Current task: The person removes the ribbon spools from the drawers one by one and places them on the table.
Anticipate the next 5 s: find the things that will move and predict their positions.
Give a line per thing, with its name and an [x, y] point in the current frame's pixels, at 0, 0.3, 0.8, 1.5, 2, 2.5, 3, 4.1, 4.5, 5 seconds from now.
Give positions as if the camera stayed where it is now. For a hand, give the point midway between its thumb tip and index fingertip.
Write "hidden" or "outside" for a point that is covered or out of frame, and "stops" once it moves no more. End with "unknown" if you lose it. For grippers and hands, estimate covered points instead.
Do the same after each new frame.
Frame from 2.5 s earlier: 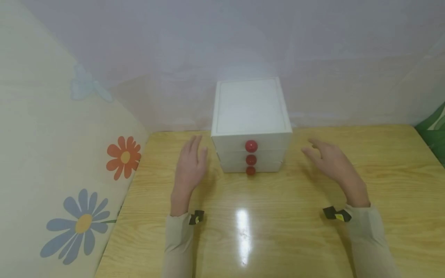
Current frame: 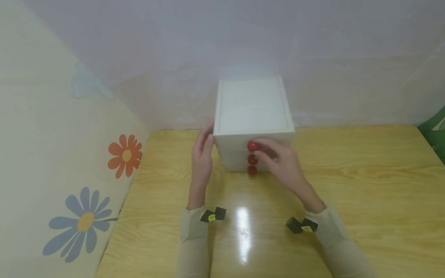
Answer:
white top drawer with red knob: [253, 143] [253, 144] [253, 147] [254, 152] [254, 155] [254, 159] [254, 163] [251, 170] [250, 174] [250, 174]
right hand: [246, 148] [246, 151] [244, 159] [245, 170] [244, 177] [244, 187] [243, 195] [240, 215] [254, 168] [234, 150]

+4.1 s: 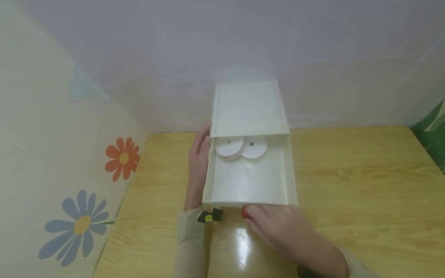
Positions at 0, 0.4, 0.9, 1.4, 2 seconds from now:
white spool of pink ribbon: [229, 146] [229, 146] [229, 146] [227, 147] [228, 161]
right hand: [238, 217] [253, 169] [233, 152] [226, 153] [224, 167]

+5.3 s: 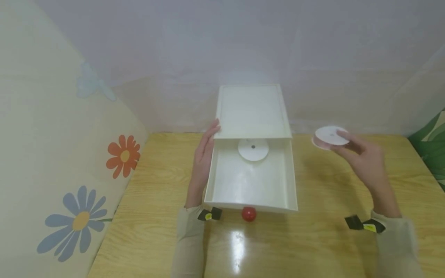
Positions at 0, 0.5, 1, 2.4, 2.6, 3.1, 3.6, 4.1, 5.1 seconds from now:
white spool of pink ribbon: [330, 137] [330, 147] [326, 155] [321, 159] [320, 159] [319, 158] [323, 159] stops
white spool of pale yellow ribbon: [253, 148] [253, 148] [253, 148] [253, 148] [253, 148] [253, 148] [253, 148] [253, 148] [249, 159]
right hand: [328, 140] [327, 149] [323, 156] [313, 160] [309, 162] [308, 159] [300, 137] [289, 132] [245, 167]

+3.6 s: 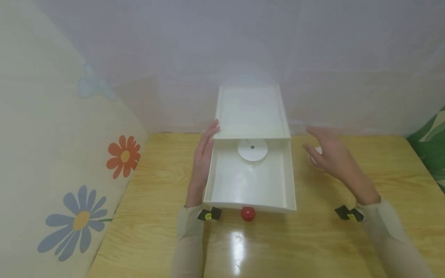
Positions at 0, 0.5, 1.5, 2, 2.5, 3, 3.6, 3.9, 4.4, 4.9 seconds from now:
white spool of pale yellow ribbon: [252, 148] [252, 148] [248, 159] [247, 161] stops
right hand: [299, 138] [287, 132] [244, 167] [245, 169] [241, 169] [236, 169] [237, 163] [236, 163] [236, 162] [235, 169]

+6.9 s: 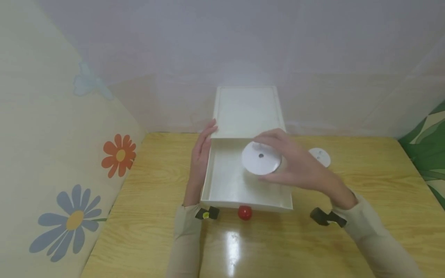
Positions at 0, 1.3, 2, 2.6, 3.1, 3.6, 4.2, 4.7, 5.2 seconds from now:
white spool of pale yellow ribbon: [261, 158] [308, 125] [324, 127] [342, 139] [347, 149] [349, 162] [347, 164] stops
right hand: [249, 160] [298, 127] [313, 127] [330, 137] [335, 148] [337, 159] [335, 164] stops

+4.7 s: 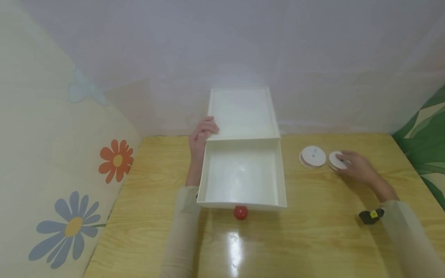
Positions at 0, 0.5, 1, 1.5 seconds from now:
right hand: [330, 163] [331, 164] [323, 153] [304, 154]

